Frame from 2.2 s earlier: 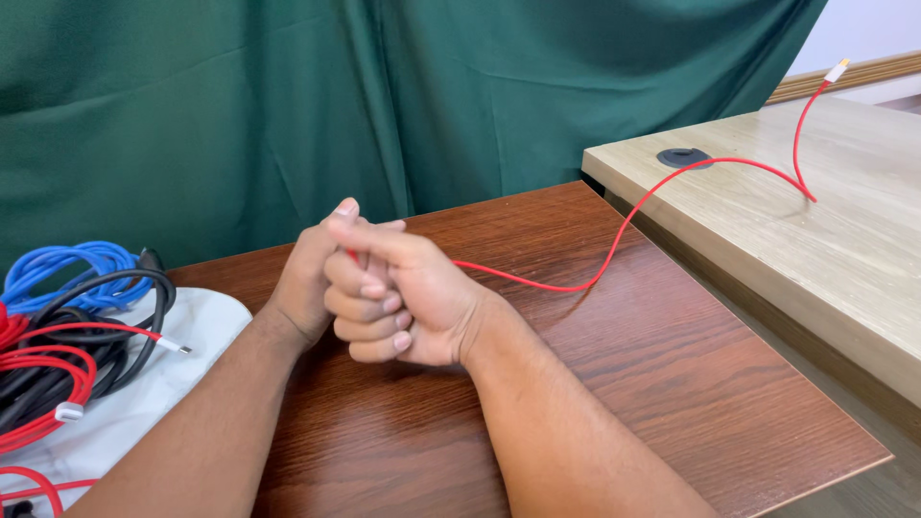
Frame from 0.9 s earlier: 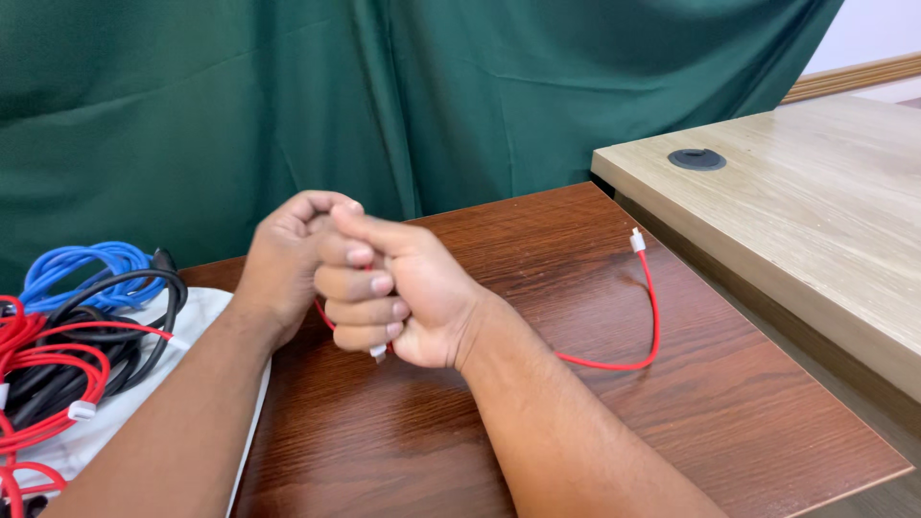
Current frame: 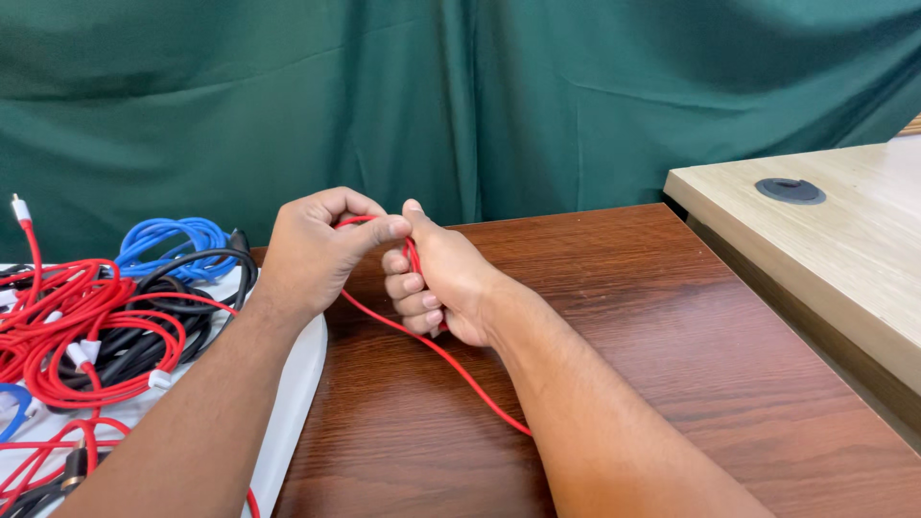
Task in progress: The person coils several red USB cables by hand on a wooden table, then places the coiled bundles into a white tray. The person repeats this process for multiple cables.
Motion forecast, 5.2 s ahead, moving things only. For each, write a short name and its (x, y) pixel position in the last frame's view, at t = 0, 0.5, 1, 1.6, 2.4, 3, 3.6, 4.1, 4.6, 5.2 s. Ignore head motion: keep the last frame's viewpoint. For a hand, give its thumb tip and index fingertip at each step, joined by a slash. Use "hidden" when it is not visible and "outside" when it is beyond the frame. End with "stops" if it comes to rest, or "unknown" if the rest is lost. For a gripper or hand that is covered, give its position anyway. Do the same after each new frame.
red USB cable with white plugs: (410, 266) (468, 245) (422, 265) (419, 286) (416, 286) (476, 240) (465, 233) (463, 242) stops
left hand: (398, 220)/(387, 224) (440, 286)/(439, 321) (411, 228)/(407, 238) (398, 217)/(434, 260) (403, 223)/(401, 265) (444, 269)/(459, 271) (421, 254)/(442, 267) (424, 245)/(439, 241) (417, 253)/(432, 258) (421, 250)/(431, 257)
right hand: (407, 204)/(408, 264) (537, 153)/(509, 174) (417, 200)/(414, 261) (411, 185)/(442, 262) (440, 219)/(433, 261) (542, 205)/(514, 230) (531, 197)/(490, 221) (517, 213)/(485, 239) (523, 215)/(501, 239) (531, 212)/(505, 234)

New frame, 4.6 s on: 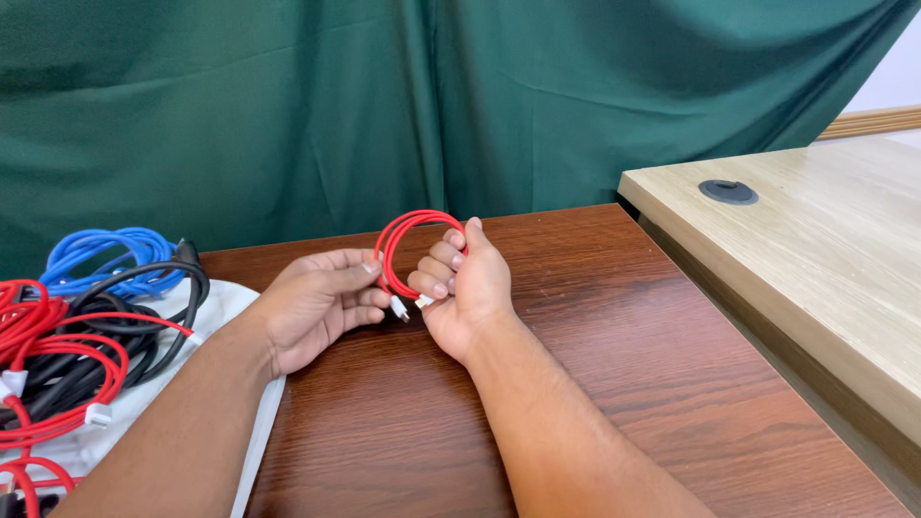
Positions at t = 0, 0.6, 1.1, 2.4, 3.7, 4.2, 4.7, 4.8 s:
red USB cable with white plugs: (420, 253) (421, 249) (416, 249) (417, 256) (392, 267) (425, 268) (430, 267) (431, 260)
left hand: (371, 258)/(388, 263) (375, 256)/(386, 263) (381, 258)/(385, 255) (390, 266)/(401, 257) (377, 259)/(381, 258) (394, 247)/(389, 285) (359, 223)/(360, 262) (368, 228)/(378, 253)
right hand: (479, 219)/(457, 244) (486, 216)/(460, 239) (474, 229)/(447, 251) (470, 223)/(443, 249) (438, 222)/(400, 253) (468, 209)/(454, 252) (458, 200)/(462, 243) (464, 198)/(459, 243)

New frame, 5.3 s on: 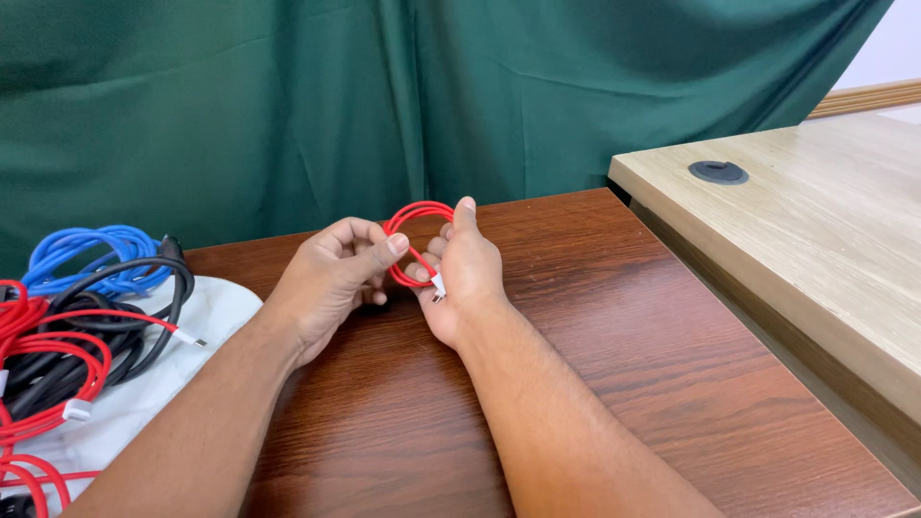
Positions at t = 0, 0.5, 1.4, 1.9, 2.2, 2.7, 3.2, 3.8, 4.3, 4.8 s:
red USB cable with white plugs: (419, 245) (391, 250) (409, 242) (396, 238) (378, 235) (181, 260) outside stops
left hand: (399, 235)/(393, 245) (382, 250)/(374, 256) (385, 231)/(397, 269) (373, 234)/(378, 265) (348, 223)/(357, 251) (216, 216)/(229, 177) (68, 261)/(62, 289) (178, 243)/(183, 239) (385, 251)/(377, 254) (364, 247)/(345, 239)
right hand: (470, 199)/(433, 223) (441, 208)/(421, 245) (459, 210)/(431, 239) (437, 205)/(416, 237) (404, 227)/(406, 250) (234, 272)/(218, 282) (47, 272)/(1, 294) (172, 252)/(136, 266) (326, 236)/(294, 249) (333, 262)/(325, 266)

